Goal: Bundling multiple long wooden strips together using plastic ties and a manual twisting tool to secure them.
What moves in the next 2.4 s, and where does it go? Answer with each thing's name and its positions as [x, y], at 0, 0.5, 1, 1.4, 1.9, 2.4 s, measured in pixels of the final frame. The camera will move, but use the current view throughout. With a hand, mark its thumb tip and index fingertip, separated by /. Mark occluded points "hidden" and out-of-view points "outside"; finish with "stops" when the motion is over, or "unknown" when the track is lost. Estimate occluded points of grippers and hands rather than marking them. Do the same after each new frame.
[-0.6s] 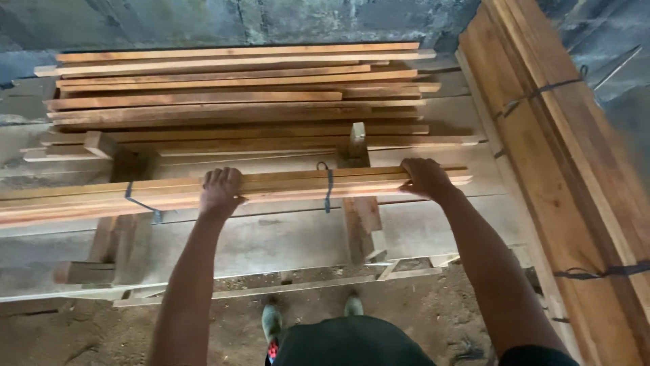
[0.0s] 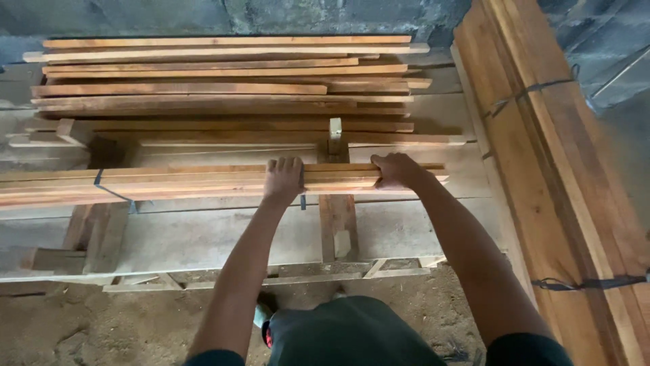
tied bundle of long thin wooden strips: [198, 182] [198, 175] [201, 178] [202, 179] [206, 180] [217, 178]
left hand: [300, 190]/[297, 162] [300, 190]/[297, 164] [302, 185]/[298, 165] [298, 189]/[297, 165] [168, 193]/[160, 164] [171, 193]/[161, 163]
right hand: [377, 188]/[375, 167] [378, 188]/[374, 165] [349, 191]/[356, 171] [316, 190]/[320, 170] [310, 188]/[321, 167] [271, 191]/[280, 160]

